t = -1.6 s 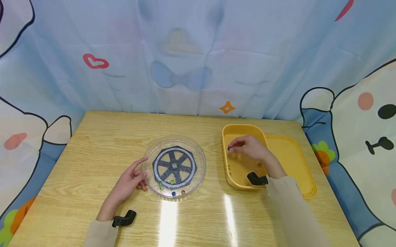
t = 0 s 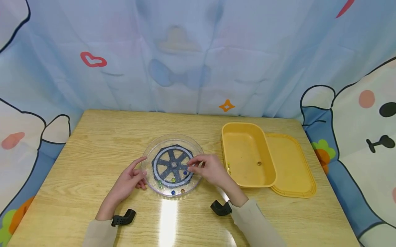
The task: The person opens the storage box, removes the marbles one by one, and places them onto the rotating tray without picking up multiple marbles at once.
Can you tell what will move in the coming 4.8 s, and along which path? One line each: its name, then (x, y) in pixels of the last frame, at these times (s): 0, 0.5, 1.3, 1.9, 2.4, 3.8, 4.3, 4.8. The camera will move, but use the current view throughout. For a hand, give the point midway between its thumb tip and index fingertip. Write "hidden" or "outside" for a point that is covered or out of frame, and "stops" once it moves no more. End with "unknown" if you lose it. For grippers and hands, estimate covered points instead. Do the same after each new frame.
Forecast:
yellow-green glass marble: (228, 165) (228, 165) (228, 165) (229, 165) (229, 163) (230, 155) (226, 151) (212, 153)
right hand: (199, 166) (216, 154) (241, 149) (240, 161) (239, 162) (241, 154) (237, 150) (224, 152)

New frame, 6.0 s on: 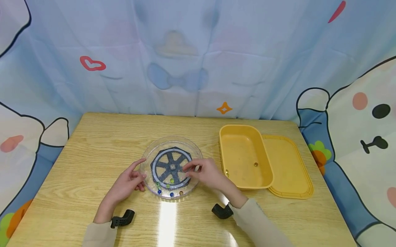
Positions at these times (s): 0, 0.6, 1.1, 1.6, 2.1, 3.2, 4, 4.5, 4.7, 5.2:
clear glass marble: (226, 172) (226, 172) (226, 172) (226, 172) (227, 171) (229, 163) (215, 155) (192, 165) (186, 170) (170, 190)
right hand: (196, 171) (231, 150) (240, 155) (238, 167) (238, 169) (240, 162) (226, 155) (203, 166) (198, 170) (202, 168)

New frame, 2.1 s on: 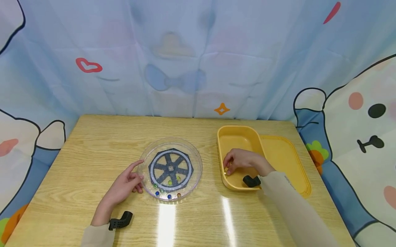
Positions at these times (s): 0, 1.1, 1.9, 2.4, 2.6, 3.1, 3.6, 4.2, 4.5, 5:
clear glass marble: (225, 172) (227, 164) (213, 156) (190, 167) (184, 172) (166, 192) stops
right hand: (236, 170) (238, 163) (224, 156) (201, 167) (196, 171) (200, 169) (229, 150) (240, 155) (238, 168) (237, 174)

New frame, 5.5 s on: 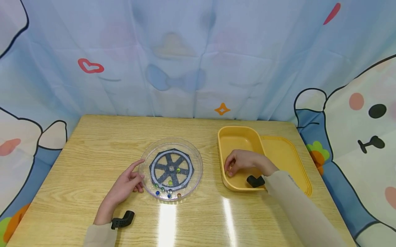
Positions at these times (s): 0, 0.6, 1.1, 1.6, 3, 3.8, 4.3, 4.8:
yellowish glass marble: (227, 172) (230, 161) (224, 151) (199, 161) (164, 176) stops
right hand: (238, 172) (240, 161) (235, 151) (211, 162) (212, 157) (245, 158) (247, 152) (248, 149)

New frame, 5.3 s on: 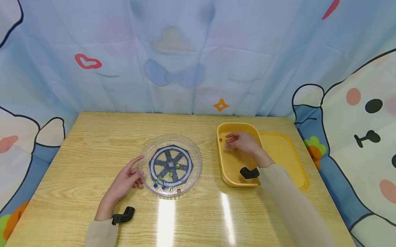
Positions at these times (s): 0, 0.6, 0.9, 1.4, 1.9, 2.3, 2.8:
amber glass marble: (221, 140) (222, 143) (221, 142) (221, 142) (221, 141) (223, 137) (199, 147)
right hand: (236, 142) (231, 145) (230, 145) (231, 145) (231, 143) (232, 140) (210, 152)

